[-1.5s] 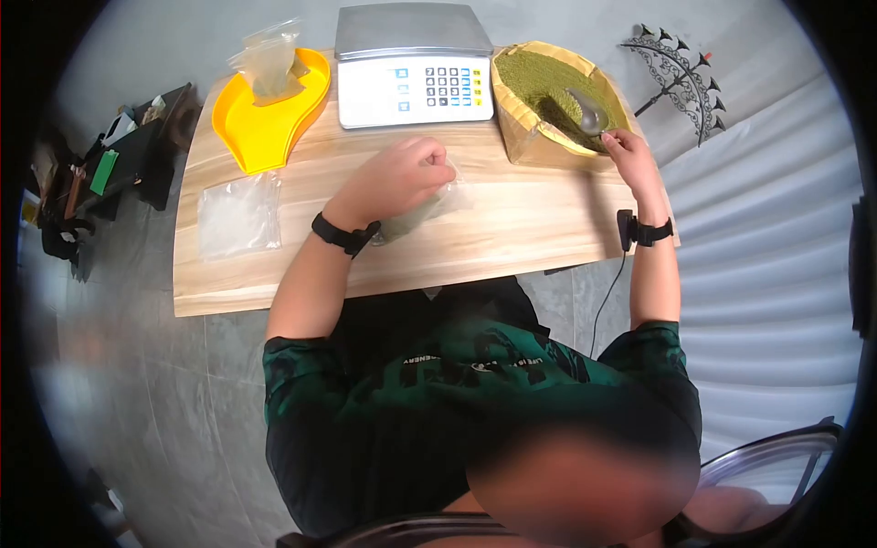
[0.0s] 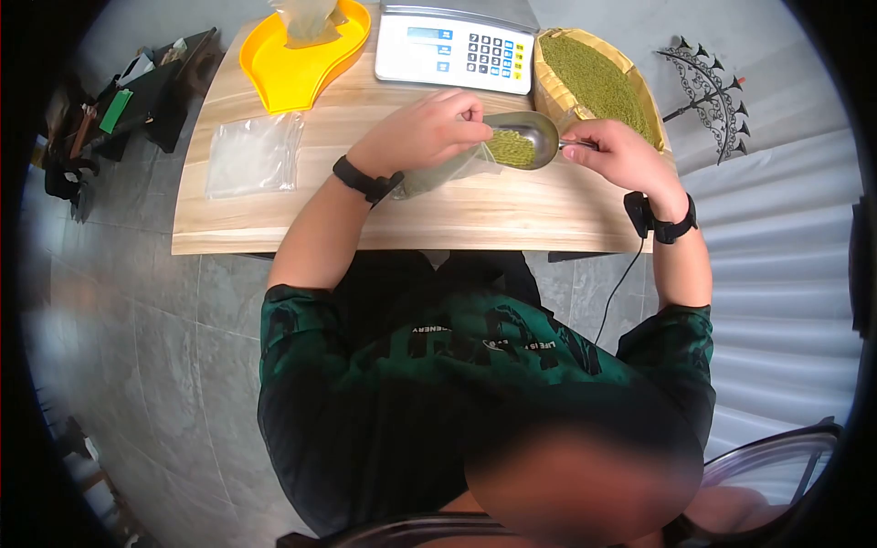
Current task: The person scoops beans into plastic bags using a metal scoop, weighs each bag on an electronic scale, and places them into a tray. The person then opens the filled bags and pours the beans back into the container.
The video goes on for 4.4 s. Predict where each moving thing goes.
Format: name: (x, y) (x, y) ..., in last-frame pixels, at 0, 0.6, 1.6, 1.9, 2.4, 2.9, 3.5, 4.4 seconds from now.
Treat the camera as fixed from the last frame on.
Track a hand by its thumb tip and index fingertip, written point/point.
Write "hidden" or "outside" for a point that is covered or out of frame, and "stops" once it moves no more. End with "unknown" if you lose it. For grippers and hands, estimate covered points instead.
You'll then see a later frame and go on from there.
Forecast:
metal scoop: (525, 141) (553, 126) (617, 120) stops
clear plastic zip bag: (449, 167) (452, 165) (451, 162) (446, 129) outside stops
left hand: (468, 143)/(479, 135) (466, 141)/(474, 136) (459, 173)/(457, 160) (460, 162)/(451, 144) outside outside (468, 76)/(476, 92) (473, 93)/(479, 109)
right hand: (566, 153)/(569, 147) (598, 148)/(595, 143) (467, 122)/(456, 118) (480, 84)/(466, 86) outside outside (471, 84)/(459, 98) (473, 92)/(455, 100)

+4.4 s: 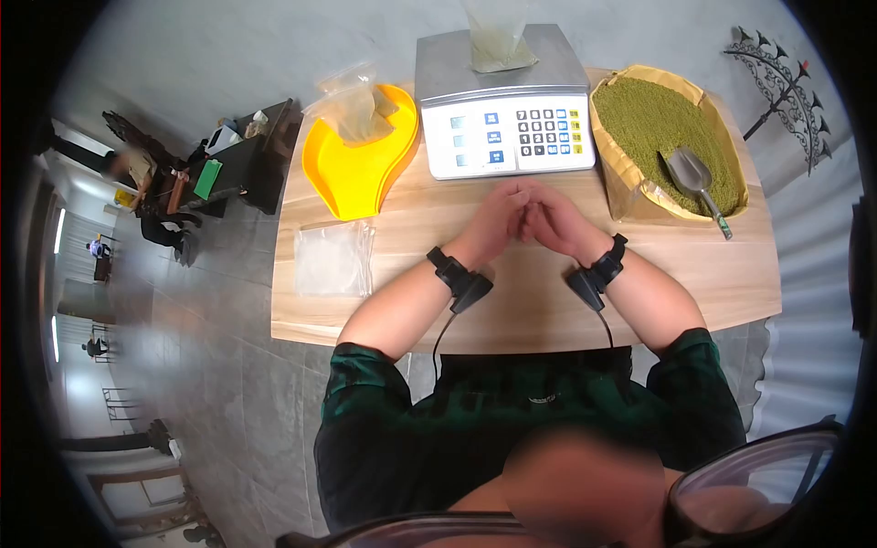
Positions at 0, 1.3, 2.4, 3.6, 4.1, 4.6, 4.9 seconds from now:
clear plastic zip bag: (499, 36) (499, 36) (499, 36) (499, 36) (491, 29) (368, 99) (340, 131)
left hand: (526, 189)/(535, 204) (524, 192)/(536, 195) (524, 192)/(541, 189) (449, 90)/(473, 106) (456, 6)/(447, 6) (317, 76)/(327, 77) (290, 133)/(305, 125)

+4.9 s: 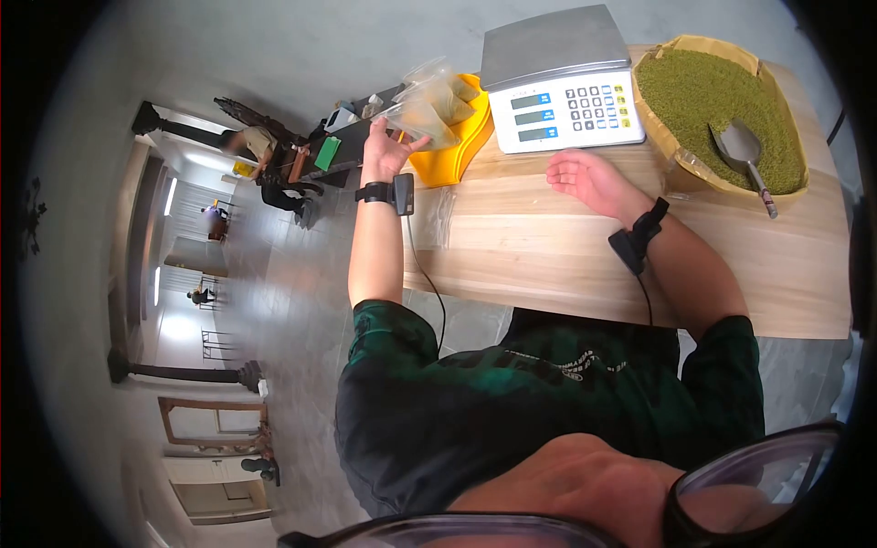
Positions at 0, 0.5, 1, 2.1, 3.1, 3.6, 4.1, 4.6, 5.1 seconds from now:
metal scoop: (741, 149) (741, 149) (741, 149) (741, 149) (741, 149) (741, 149) (743, 143) (722, 118) (735, 123)
clear plastic zip bag: (430, 219) (430, 219) (430, 219) (542, 183) (539, 184) (549, 200) (576, 223) (555, 216) (550, 199)
left hand: (382, 118)/(394, 111) (395, 110)/(407, 102) (420, 150)/(416, 155) (553, 187)/(544, 189) (531, 198)/(549, 186) (541, 217)/(546, 217) (564, 223)/(570, 225) (550, 210)/(559, 207) (544, 192)/(549, 190)
right hand: (565, 154)/(554, 163) (565, 154)/(553, 163) (564, 155)/(554, 163) (548, 175)/(539, 175) (549, 175)/(544, 181) (645, 161)/(666, 167) (759, 161)/(773, 164) (729, 127)/(741, 133) (752, 159)/(759, 172)

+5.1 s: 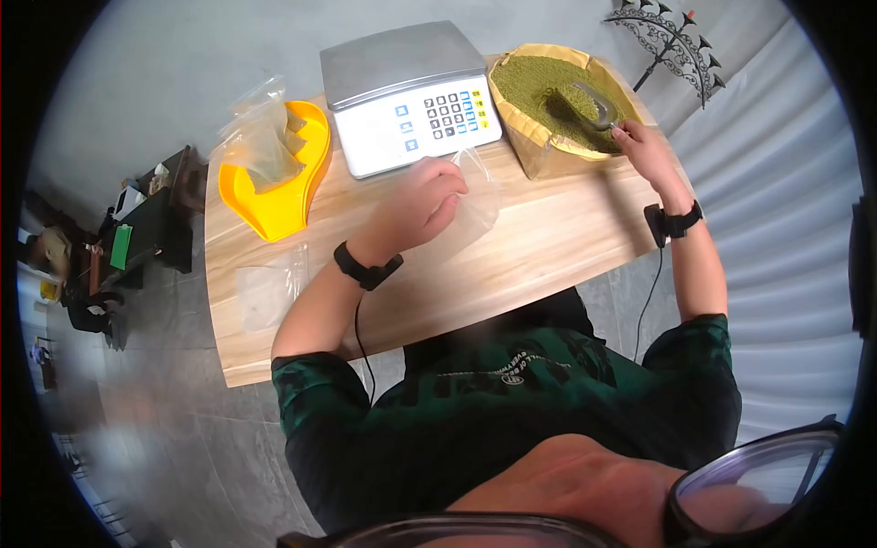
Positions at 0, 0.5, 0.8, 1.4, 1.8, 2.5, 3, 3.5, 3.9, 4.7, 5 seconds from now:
metal scoop: (592, 107) (614, 114) (599, 124) (512, 196) (499, 196) (615, 128) (555, 113) (598, 104) (595, 122) (485, 195) (511, 179)
clear plastic zip bag: (467, 203) (464, 194) (460, 198) (454, 210) (449, 221) (448, 217) (442, 219) (443, 221) (445, 217) (432, 225) (437, 225)
left hand: (451, 200)/(459, 195) (449, 191)/(458, 186) (444, 194)/(453, 188) (449, 198)/(455, 191) (452, 206)/(456, 200) (451, 200)/(442, 200) (435, 197)/(420, 202) (436, 201)/(423, 211) (435, 200)/(419, 211) (442, 193)/(432, 210) (443, 193)/(431, 209)
right hand: (612, 131)/(615, 139) (629, 143)/(626, 152) (619, 160)/(615, 167) (556, 209)/(562, 206) (541, 198)/(547, 189) (643, 143)/(649, 145) (568, 121)/(576, 127) (616, 136)/(613, 146) (621, 156)/(615, 160) (528, 187)/(539, 182) (560, 183)/(565, 175)

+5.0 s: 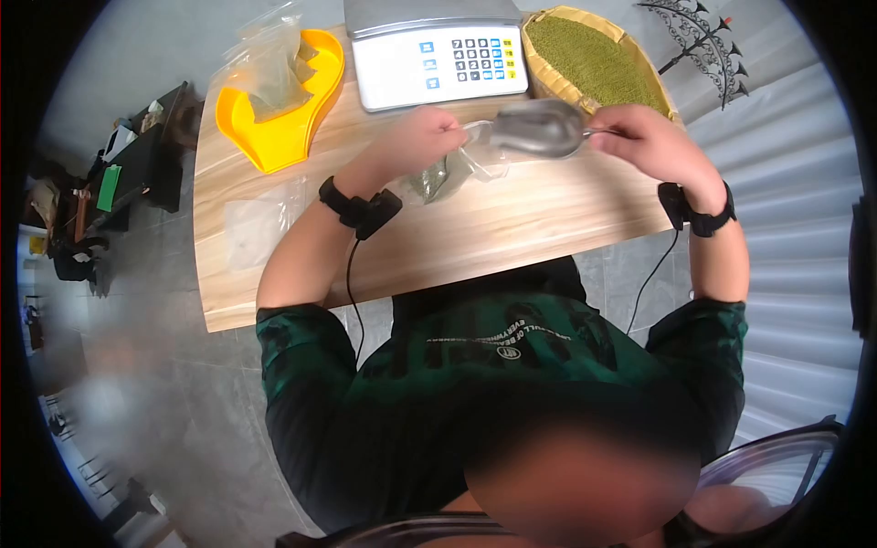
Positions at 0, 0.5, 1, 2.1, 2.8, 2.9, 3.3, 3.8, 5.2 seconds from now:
metal scoop: (541, 130) (635, 103) (604, 80) (527, 154) (528, 146) (569, 125) (620, 97) (584, 74) (540, 160)
right hand: (594, 143)/(598, 137) (658, 111)/(663, 114) (622, 95)/(626, 101) (577, 167)/(579, 168) (579, 156)/(584, 151) (615, 147)/(618, 151) (647, 109)/(650, 112) (605, 88)/(609, 95) (582, 182)/(578, 182)

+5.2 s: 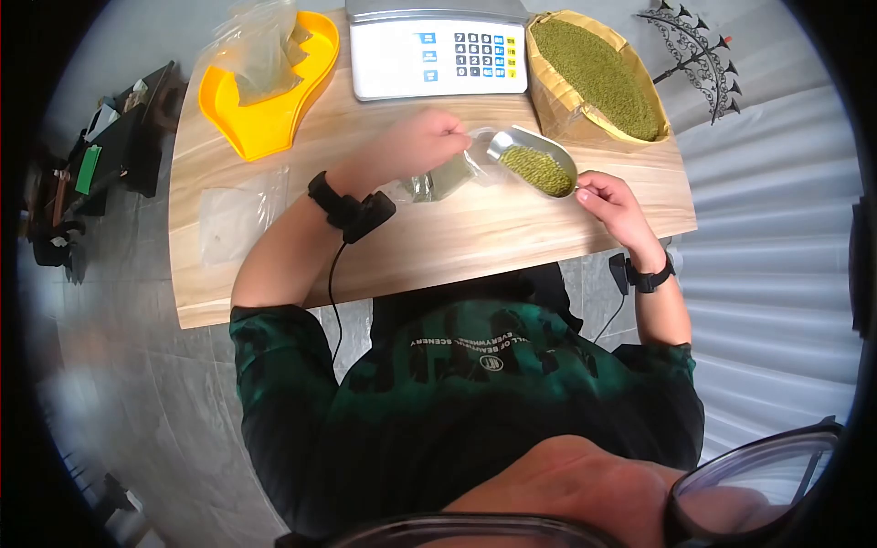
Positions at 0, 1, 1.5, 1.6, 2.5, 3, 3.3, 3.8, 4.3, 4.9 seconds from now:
metal scoop: (536, 163) (602, 101) stops
clear plastic zip bag: (444, 174) (445, 169) (445, 167) (444, 168) (473, 34) outside stops
left hand: (467, 140)/(453, 156) (464, 138)/(450, 151) (461, 138)/(446, 148) (459, 142)/(443, 154) outside outside outside (399, 202)/(389, 209) (496, 147)/(493, 155) (473, 125)/(475, 148)
right hand: (578, 189)/(573, 189) (639, 132)/(638, 133) (595, 113)/(602, 99) (521, 135)/(517, 120) outside outside outside (479, 124)/(486, 129) (480, 119)/(475, 139) (477, 118)/(475, 125)

